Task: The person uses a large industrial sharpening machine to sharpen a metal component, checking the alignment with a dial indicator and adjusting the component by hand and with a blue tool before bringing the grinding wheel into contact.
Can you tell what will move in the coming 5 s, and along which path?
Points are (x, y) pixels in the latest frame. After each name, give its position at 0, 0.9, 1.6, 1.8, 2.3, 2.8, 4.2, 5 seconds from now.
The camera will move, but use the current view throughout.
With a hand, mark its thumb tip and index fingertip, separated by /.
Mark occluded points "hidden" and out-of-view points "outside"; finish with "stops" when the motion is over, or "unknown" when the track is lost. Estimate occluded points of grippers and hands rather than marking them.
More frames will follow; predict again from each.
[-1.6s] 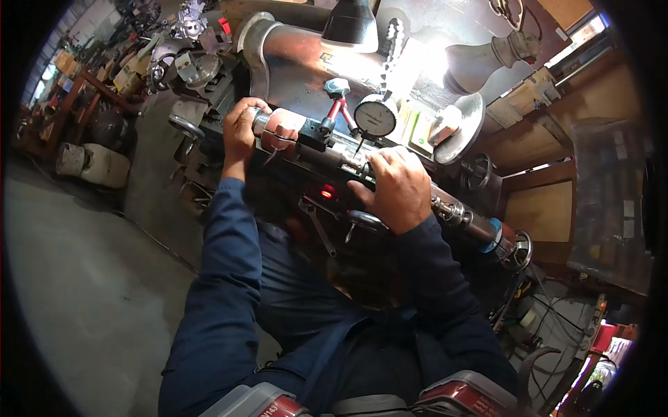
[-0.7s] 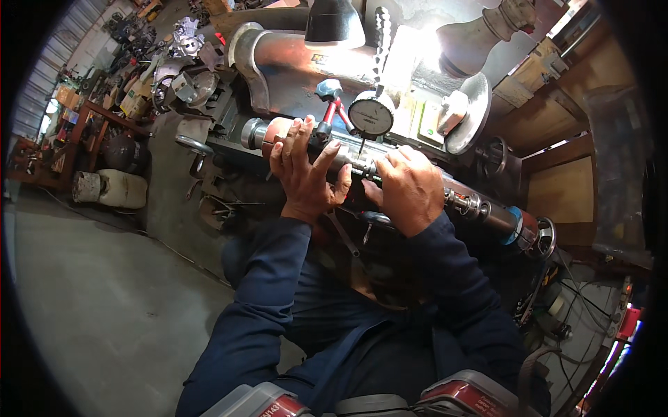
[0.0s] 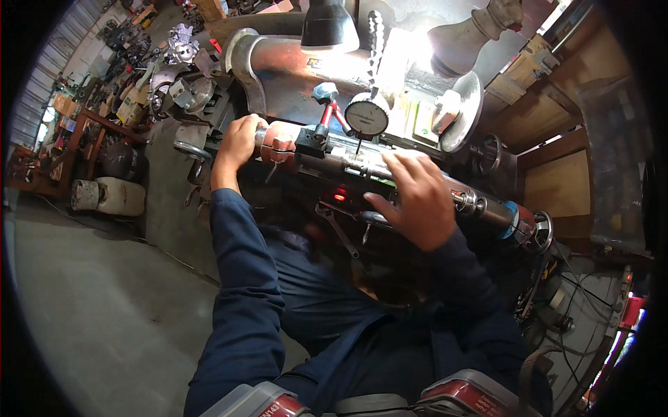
steel tailstock quill with round knob: (254, 137) (251, 137) (250, 137) (250, 137) (244, 141) (241, 147) hidden hidden
left hand: (256, 115)/(265, 126) (218, 123)/(225, 125) (223, 122)/(227, 121) (222, 122)/(226, 121) (227, 102)/(248, 114) (249, 120)/(253, 135) (205, 143)/(217, 123) (231, 118)/(247, 110)
right hand: (379, 190)/(389, 159) (536, 239)/(536, 233) (556, 233)/(553, 232) (557, 218)/(553, 217) (537, 225)/(535, 224) (552, 228)/(550, 225) (212, 126)/(228, 110) (246, 114)/(265, 103)

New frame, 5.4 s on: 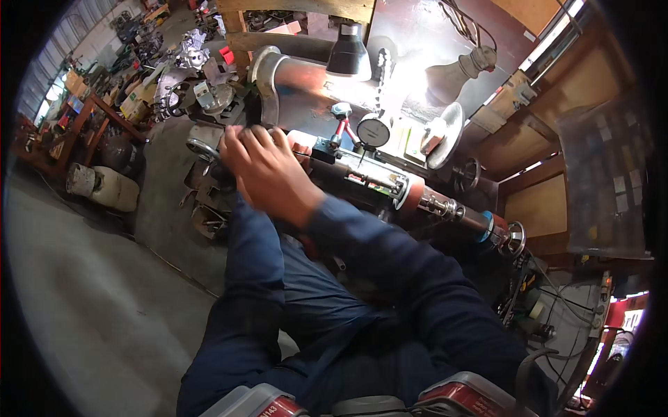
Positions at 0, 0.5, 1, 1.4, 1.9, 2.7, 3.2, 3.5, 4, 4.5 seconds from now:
left hand: (242, 132)/(245, 124) (351, 172)/(346, 158) (350, 172)/(345, 159) (351, 169)/(346, 161) (279, 143)/(274, 128) (273, 128)/(272, 125) (250, 118)/(259, 120) (248, 124)/(251, 125) stops
right hand: (245, 169)/(234, 137) (367, 189)/(380, 172) (368, 188)/(379, 178) (369, 189)/(378, 177) (370, 189)/(380, 180) (536, 239)/(544, 232) (516, 258)/(514, 251) (514, 265)/(515, 258) (535, 240)/(530, 240) (520, 247)/(521, 243)

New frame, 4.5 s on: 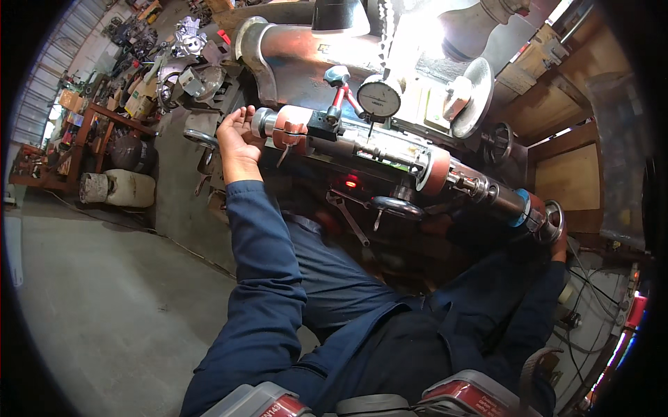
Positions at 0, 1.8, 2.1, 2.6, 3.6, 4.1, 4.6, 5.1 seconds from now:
long hex key: hidden hidden hidden hidden hidden (518, 323) (496, 311) (427, 273)
short dark metal part: hidden hidden hidden (520, 332) (517, 348) hidden hidden hidden
left hand: (237, 110)/(241, 108) (226, 92)/(237, 97) (223, 93)/(232, 97) (218, 92)/(228, 94) (246, 83)/(251, 91) (240, 90)/(245, 99) (225, 102)/(232, 109) (262, 107)/(270, 112)
right hand: (550, 221)/(551, 216) (506, 335)/(503, 339) (501, 331)/(498, 334) (510, 325)/(516, 329) (513, 345)/(521, 346) (515, 323)/(514, 326) (524, 334)/(524, 337) (571, 233)/(566, 228)

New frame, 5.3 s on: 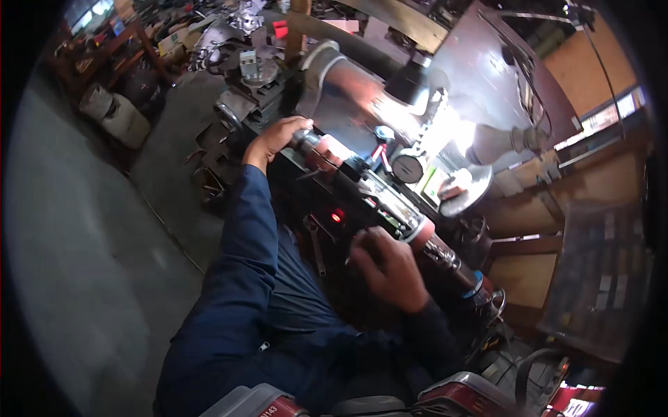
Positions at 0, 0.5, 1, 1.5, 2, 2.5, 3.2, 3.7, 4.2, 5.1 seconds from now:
steel tailstock quill with round knob: (302, 139) (296, 134) (296, 132) (304, 125) (318, 120) (319, 120) (310, 132) (312, 133) (306, 138) (297, 135)
long hex key: (352, 255) (344, 85) (302, 191) hidden hidden hidden hidden hidden hidden hidden
left hand: (307, 122)/(312, 127) (317, 112)/(315, 123) (315, 121)/(314, 129) (308, 124)/(305, 135) (305, 128)/(308, 135) (308, 129)/(311, 131) (313, 129)/(316, 135) (311, 127)/(313, 136) (300, 122)/(310, 127) (298, 135)/(302, 131)
right hand: (369, 247)/(366, 243) (331, 97)/(332, 100) (303, 190)/(296, 193) (305, 171)/(297, 171) (311, 169)/(301, 165) (311, 179)/(301, 175) (303, 167)/(313, 163) (300, 169)/(313, 163) (342, 303)/(344, 291) (507, 303)/(503, 304)

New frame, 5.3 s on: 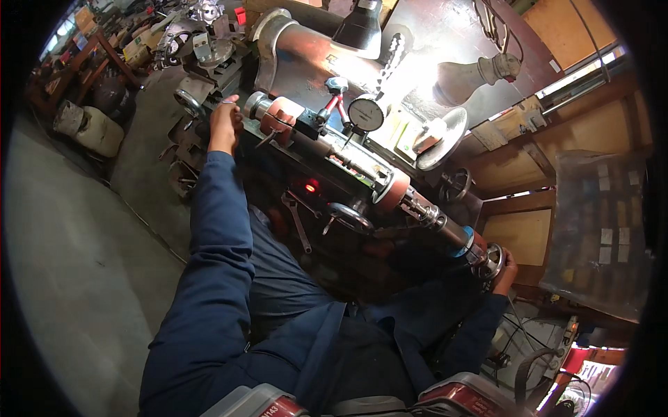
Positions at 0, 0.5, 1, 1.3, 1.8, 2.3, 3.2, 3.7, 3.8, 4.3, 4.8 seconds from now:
blue and black hand tool: hidden hidden hidden hidden hidden (452, 346) (537, 298) (347, 175) (344, 170) (338, 178) (338, 176)
left hand: (234, 100)/(236, 97) (312, 174)/(319, 172) (345, 164)/(348, 167) (327, 185)/(338, 189) (347, 191)/(357, 191) (295, 106)/(302, 112) (338, 159)/(348, 151) (370, 176)/(372, 157) stops
right hand: (501, 251)/(498, 250) (485, 274)/(484, 269) (506, 251)/(501, 250) (517, 271)/(518, 266) (497, 324)/(495, 321) (451, 363)/(450, 370) (533, 298)/(546, 293) (350, 184)/(358, 166) (345, 177)/(348, 159) (334, 176)/(343, 158) (337, 179)/(356, 156)

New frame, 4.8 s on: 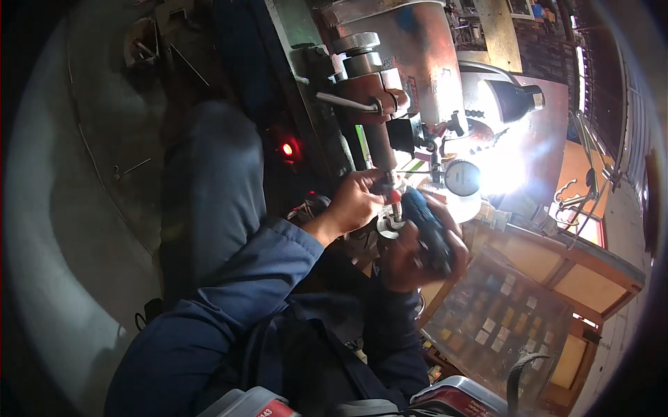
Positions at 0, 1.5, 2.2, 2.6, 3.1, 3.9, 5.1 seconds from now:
chrome spindle handwheel with crank: (420, 303) (420, 303) (404, 302) stops
blue and black hand tool: (426, 229) (460, 313) hidden hidden hidden hidden (441, 318)
left hand: (390, 198)/(402, 181) (394, 187)/(397, 179) (401, 182)/(391, 171) (388, 170)/(384, 172) (384, 165)/(380, 165) (384, 166)/(383, 166) (380, 174)/(380, 166)
right hand: (404, 217)/(452, 223) (472, 317)/(480, 307) (405, 295)/(412, 289) (389, 314)/(391, 308) (419, 305)/(416, 301) (395, 313)/(391, 311) (449, 308)/(456, 304)

